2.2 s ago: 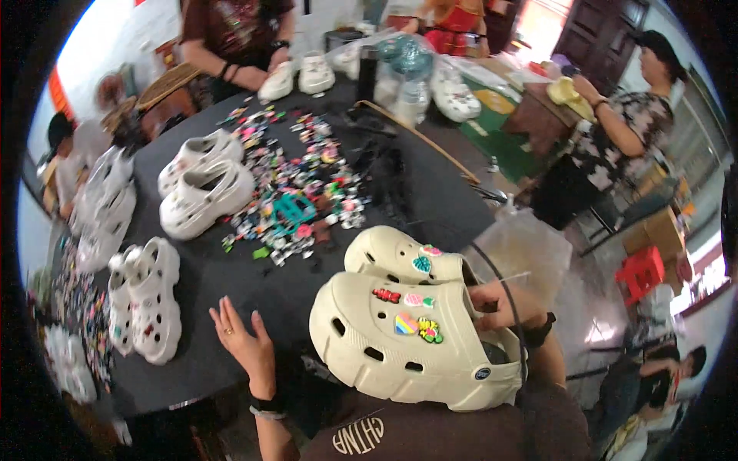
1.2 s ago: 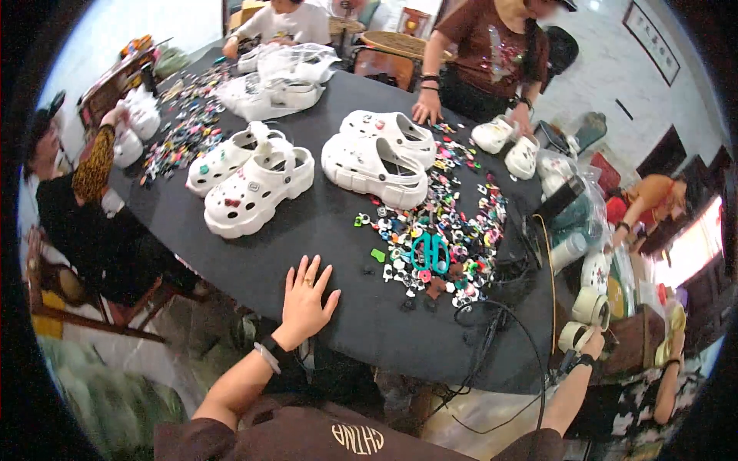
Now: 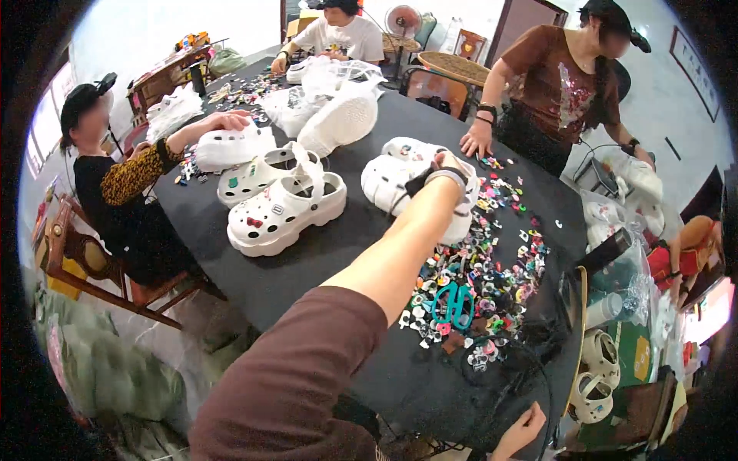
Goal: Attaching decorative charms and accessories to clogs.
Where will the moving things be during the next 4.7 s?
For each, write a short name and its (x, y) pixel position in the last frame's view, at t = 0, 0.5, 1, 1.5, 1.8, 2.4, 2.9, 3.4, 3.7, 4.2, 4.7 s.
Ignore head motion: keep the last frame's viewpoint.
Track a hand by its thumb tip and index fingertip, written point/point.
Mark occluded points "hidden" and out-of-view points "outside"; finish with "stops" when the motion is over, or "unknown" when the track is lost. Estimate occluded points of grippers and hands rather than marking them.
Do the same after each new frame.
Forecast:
white clog with star and red charms: (404, 194) (389, 234) (322, 303) stops
white clog with Mario charm: (424, 158) (449, 196) (388, 320) stops
teal-handled scissors: (453, 302) (453, 302) (453, 302) (460, 287) (474, 292) (410, 448) (385, 453) (375, 426) (379, 405) (459, 338) (451, 362)
thin clear plastic tie: hidden hidden hidden (304, 340) (304, 340) (323, 404) (320, 403) (316, 400) (312, 396) (308, 398) (288, 374)
left hand: (448, 193)/(445, 184) (410, 198)/(416, 197) (343, 325)/(354, 325) (257, 325)/(250, 289) (267, 370)/(271, 358) (293, 389)/(284, 375) (296, 378)/(286, 333) (291, 374)/(251, 314) (290, 374)/(247, 315) (289, 371)/(245, 313) (269, 347)/(266, 339)
right hand: (533, 410)/(538, 404) (531, 407)/(537, 400) (461, 414)/(460, 410) (447, 301)/(471, 296) (467, 300)/(483, 298) outside/(403, 434) outside/(357, 452) (419, 443)/(351, 426) (407, 425)/(359, 414) (443, 364)/(472, 343) (407, 375)/(414, 355)

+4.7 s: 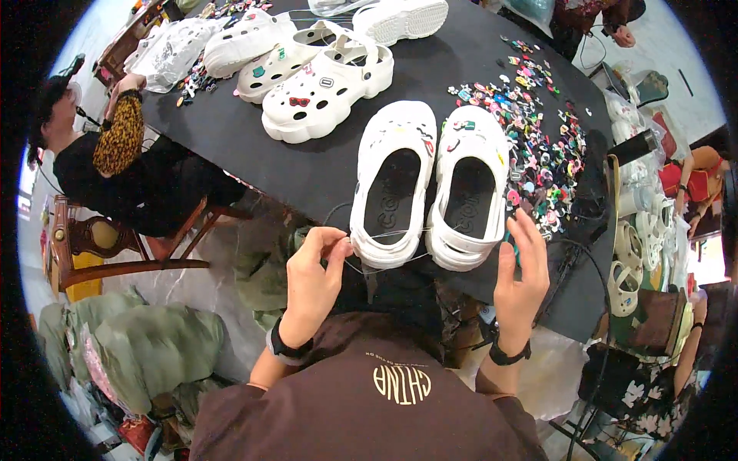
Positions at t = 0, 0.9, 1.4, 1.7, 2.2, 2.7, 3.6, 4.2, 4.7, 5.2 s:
white clog with star and red charms: (392, 182) (392, 182) (392, 182) (392, 182) (392, 182) (383, 182) (370, 187) stops
white clog with Mario charm: (468, 187) (468, 187) (468, 187) (468, 187) (468, 187) (467, 197) (436, 242) (432, 242) (424, 240) (425, 241)
thin clear plastic tie: (371, 270) (457, 340) hidden hidden hidden hidden hidden hidden hidden hidden
round pink charm: (513, 196) (513, 196) (513, 196) (513, 196) (513, 196) (513, 196) (513, 196) (513, 196) (530, 196) (541, 165)
left hand: (343, 243)/(339, 233) (419, 329)/(432, 328) (376, 277)/(389, 260) (346, 261)/(355, 237) (360, 227)/(323, 181) (334, 204)/(333, 173) (428, 251)/(431, 235) (418, 266)/(419, 253) (419, 269)/(421, 257) (424, 269)/(428, 254)
right hand: (509, 244)/(515, 221) (484, 348)/(477, 347) (485, 375)/(481, 373) (456, 358)/(455, 358) (498, 330)/(491, 309) (473, 239)/(501, 205) (403, 319)/(448, 281) (526, 203)/(525, 193) (521, 197)/(535, 189) (519, 175)/(521, 164)

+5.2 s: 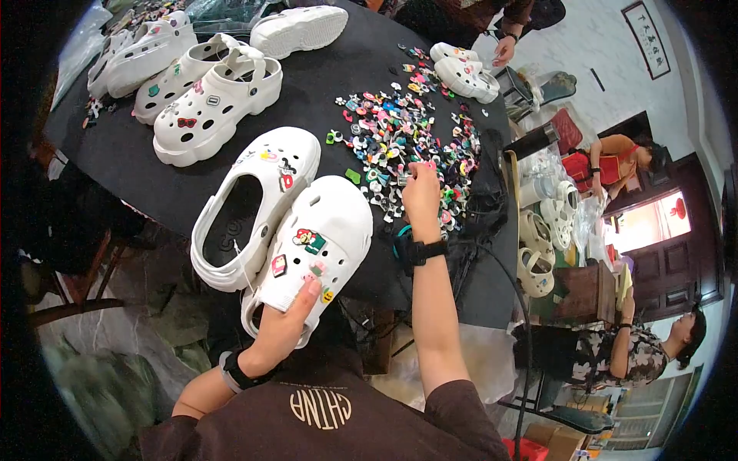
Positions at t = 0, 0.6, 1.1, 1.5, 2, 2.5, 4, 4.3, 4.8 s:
small pale blue-white charm: hidden (393, 166) (403, 184) (391, 252) (346, 284) (344, 283) (325, 270) (326, 275) (323, 279)
right hand: (408, 179)/(410, 167) (393, 169)/(400, 165) (411, 186)/(401, 175) (393, 252)/(385, 239) (345, 286)/(350, 277) (336, 287)/(350, 267) (319, 268)/(377, 208) (328, 277)/(371, 212) (333, 278)/(345, 205)

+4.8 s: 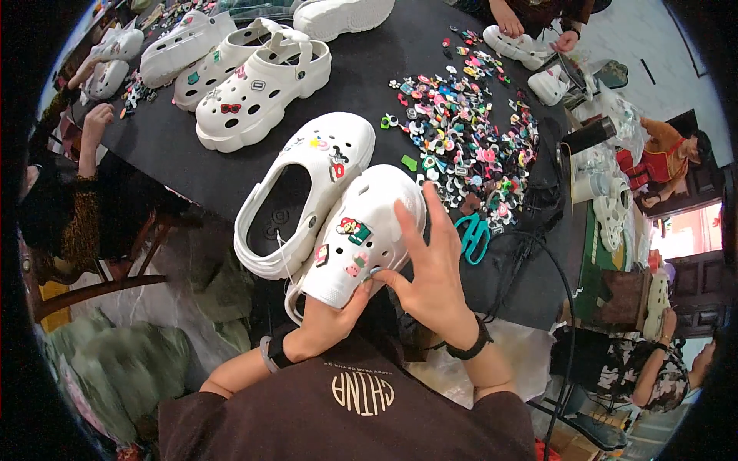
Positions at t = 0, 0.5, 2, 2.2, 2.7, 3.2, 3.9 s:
white clog with star and red charms: (303, 194) (303, 194) (303, 194) (303, 194) (314, 183) (289, 178) (247, 198)
white clog with Mario charm: (362, 242) (350, 247) (389, 243) (389, 243) (381, 243) (356, 222) (357, 225)
small pale blue-white charm: (376, 272) hidden (413, 216) (413, 216) (418, 230) (398, 201) (387, 195)
left hand: (367, 286)/(367, 262) (362, 283)/(364, 265) (183, 266)/(209, 266) (190, 204)/(228, 183) (284, 139)/(316, 146) (286, 228)/(296, 211) (293, 261)/(276, 234)
right hand: (387, 271)/(406, 199) (383, 257)/(348, 182) (440, 289)/(451, 260) (436, 285)/(445, 256) (383, 294)/(428, 253) (367, 268)/(396, 229) (463, 248)/(479, 230)

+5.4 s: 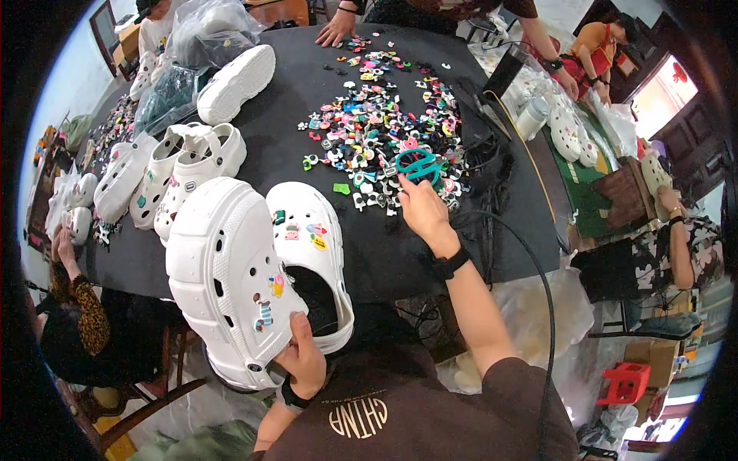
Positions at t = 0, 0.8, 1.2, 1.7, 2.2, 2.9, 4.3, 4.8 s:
white clog with star and red charms: (233, 282) (234, 281) (231, 269) (236, 269) (245, 278) (265, 279) (236, 269) (202, 280)
teal-handled scissors: (421, 165) (438, 164) stops
blue and yellow cartoon charm: hidden hidden (401, 179) (399, 180) (296, 270) (322, 280) (247, 274) (180, 266)
left hand: (292, 318)/(275, 301) (274, 312)/(270, 295) (264, 306)/(260, 291) (245, 293)/(235, 275) (297, 326)/(258, 300) (318, 328)/(301, 297) (284, 330)/(242, 286) (232, 327)/(209, 291)
right hand: (403, 192)/(404, 182) (408, 186)/(409, 172) (400, 184)/(405, 174) (406, 185)/(402, 172) (301, 278)/(299, 255) (330, 285)/(330, 268) (294, 273)/(304, 186) (334, 294)/(357, 236)

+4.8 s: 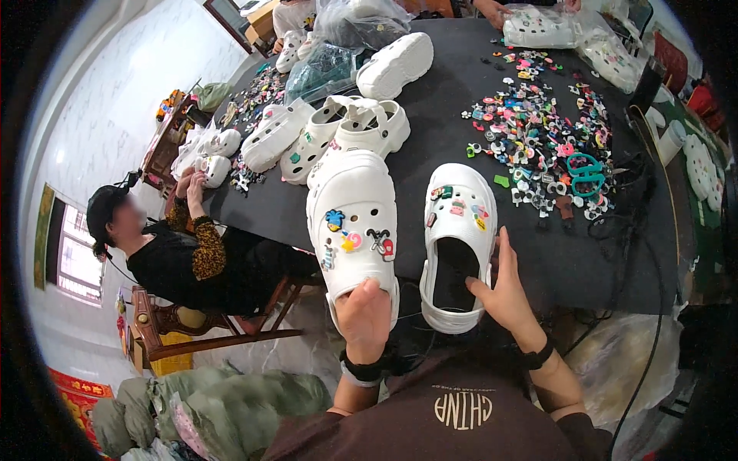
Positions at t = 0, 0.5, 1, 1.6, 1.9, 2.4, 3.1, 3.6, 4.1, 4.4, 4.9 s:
white clog with star and red charms: (354, 236) (418, 246) (423, 247) (404, 248) (398, 242) (417, 252) (417, 253) (431, 245) (429, 249) (438, 239) (437, 233)
white clog with Mario charm: (459, 245) (514, 236) (516, 223) (516, 223) (516, 223) (516, 223) (516, 223) (513, 230) (512, 233) (511, 229) (517, 235)
small pale blue-white charm: (479, 211) (539, 201) (541, 201) (541, 201) (541, 201) (541, 201) (541, 201) (540, 199) (539, 201) (540, 197) (545, 225)
blue and yellow cartoon charm: (334, 219) (392, 213) (402, 225) (391, 242) (387, 245) (397, 234) (386, 224) (411, 206) (409, 206) (433, 192) (445, 212)
left hand: (372, 285)/(357, 248) (393, 266)/(407, 234) (415, 279)/(418, 254) (414, 314)/(395, 276) (422, 321)/(398, 278) (407, 307)/(402, 271) (391, 286)/(404, 256) (446, 280)/(447, 244) (414, 286)/(397, 256) (412, 269)/(402, 237) (429, 308)/(426, 280)
right hand: (473, 281)/(508, 229) (533, 266)/(552, 228) (463, 264)/(455, 245) (435, 286)/(448, 269) (428, 276)/(453, 268) (435, 284)/(425, 265) (467, 255)/(461, 242) (485, 274)/(497, 255) (484, 254)/(507, 227) (479, 229)/(494, 232) (470, 281)/(488, 282)

